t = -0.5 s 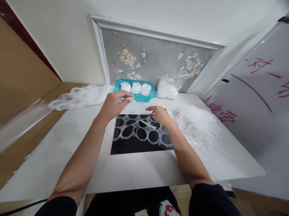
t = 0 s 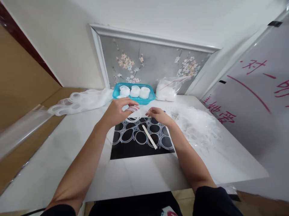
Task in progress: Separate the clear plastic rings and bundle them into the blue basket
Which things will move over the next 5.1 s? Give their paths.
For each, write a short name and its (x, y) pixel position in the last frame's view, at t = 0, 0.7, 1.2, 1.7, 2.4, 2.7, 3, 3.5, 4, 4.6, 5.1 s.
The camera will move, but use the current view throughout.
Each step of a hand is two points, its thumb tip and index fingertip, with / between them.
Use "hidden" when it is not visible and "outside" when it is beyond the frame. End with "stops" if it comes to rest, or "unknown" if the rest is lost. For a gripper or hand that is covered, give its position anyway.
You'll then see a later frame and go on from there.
bundle of clear plastic rings: (133, 113) (125, 124) (124, 123) (125, 122) (133, 125) (135, 126) (132, 128) (143, 135) (144, 134) (151, 124) (151, 127)
left hand: (136, 108)/(139, 106) (137, 112)/(135, 119) (137, 111)/(138, 120) (137, 112)/(140, 119) (138, 115)/(142, 115) (139, 111)/(140, 114) (144, 134)/(147, 102) (148, 157)/(156, 95) (148, 144)/(155, 97) (153, 135)/(149, 136) (153, 136)/(150, 137)
right hand: (147, 113)/(147, 116) (158, 111)/(158, 117) (166, 110)/(166, 118) (164, 111)/(162, 118) (144, 121)/(142, 120) (134, 143)/(130, 144) (133, 132)/(123, 131) (144, 130)/(135, 118) (135, 139)/(129, 118) (137, 134)/(136, 111) (137, 135)/(136, 111)

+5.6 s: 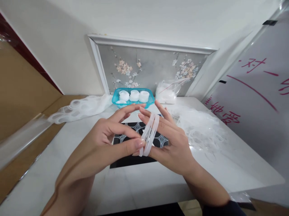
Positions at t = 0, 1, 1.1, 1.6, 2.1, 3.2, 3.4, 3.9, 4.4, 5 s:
bundle of clear plastic rings: (149, 135) (149, 135) (147, 135) (145, 137) (145, 138) (146, 133) (145, 129) (139, 123) (140, 128) (145, 128)
left hand: (149, 142)/(145, 150) (147, 174)/(146, 146) (148, 156)/(147, 140) (148, 144)/(144, 151) (148, 144)/(138, 153) (141, 136)/(141, 140) (145, 143)/(141, 146) (133, 142)/(129, 145) (132, 145)/(125, 153) (133, 148)/(136, 149)

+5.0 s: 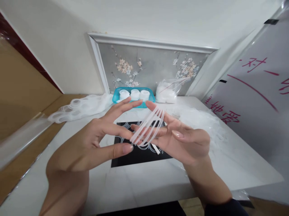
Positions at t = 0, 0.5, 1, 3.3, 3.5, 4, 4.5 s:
bundle of clear plastic rings: (148, 127) (146, 150) (146, 153) hidden (122, 96) stops
left hand: (136, 147)/(139, 147) (134, 142)/(148, 144) (130, 146)/(149, 158) unknown
right hand: (168, 131)/(142, 106) (148, 174)/(123, 173) (145, 175)/(125, 175) (154, 128)/(151, 130) (154, 129)/(151, 131) (154, 128)/(151, 131) (150, 134)/(149, 136)

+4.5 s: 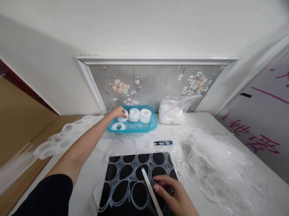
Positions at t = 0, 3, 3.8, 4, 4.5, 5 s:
white craft knife: (151, 191) (97, 174) (150, 215) outside (140, 177) (169, 139)
sheet of clear plastic rings: hidden (82, 186) (117, 186) (123, 192) (123, 201) outside
blue and black thread snips: (163, 143) (163, 143) (163, 143) (163, 143) (163, 143) (162, 137)
left hand: (128, 117)/(124, 115) (79, 180)/(78, 185) (63, 115)/(60, 110) (97, 139)/(97, 134) (97, 163)/(96, 160) (80, 191)/(78, 189)
right hand: (153, 185)/(152, 182) (95, 178)/(93, 173) (150, 212)/outside outside (126, 183)/(137, 174) (168, 139)/(165, 139)

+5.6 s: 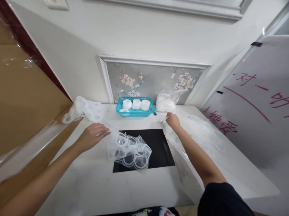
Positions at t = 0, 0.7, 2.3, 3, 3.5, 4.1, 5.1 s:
white craft knife: (165, 119) (152, 143) (159, 116) (172, 138) (187, 148) (156, 144) (138, 147)
sheet of clear plastic rings: (130, 150) (125, 150) (138, 139) (139, 143) (140, 137) (138, 148) (138, 148)
left hand: (111, 131)/(108, 133) (87, 142)/(88, 142) (121, 115)/(118, 117) (115, 141)/(112, 135) (110, 148)/(109, 149) (128, 172)/(124, 171) (129, 184)/(131, 176)
right hand: (169, 119)/(166, 117) (144, 153)/(149, 142) (155, 116)/(162, 117) (162, 141)/(169, 140) (178, 144)/(180, 146) (152, 153)/(149, 141) (133, 155)/(143, 134)

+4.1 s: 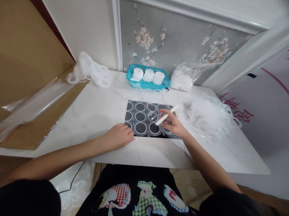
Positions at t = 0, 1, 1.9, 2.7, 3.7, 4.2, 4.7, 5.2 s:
white craft knife: (166, 116) (147, 115) (147, 118) (143, 127) (142, 111) (142, 112) (142, 118) (160, 115)
left hand: (133, 136)/(130, 136) (133, 146)/(135, 140) (132, 148)/(135, 142) (132, 146)/(135, 143) (138, 147)/(136, 132) (138, 147)/(135, 129) (138, 145)/(135, 128) (138, 139)/(137, 128)
right hand: (160, 123)/(159, 112) (141, 122)/(155, 104) (136, 121)/(138, 129) (130, 132)/(128, 133) (130, 117)/(129, 119) (130, 118)/(129, 120) (131, 122)/(128, 123) (146, 115)/(144, 116)

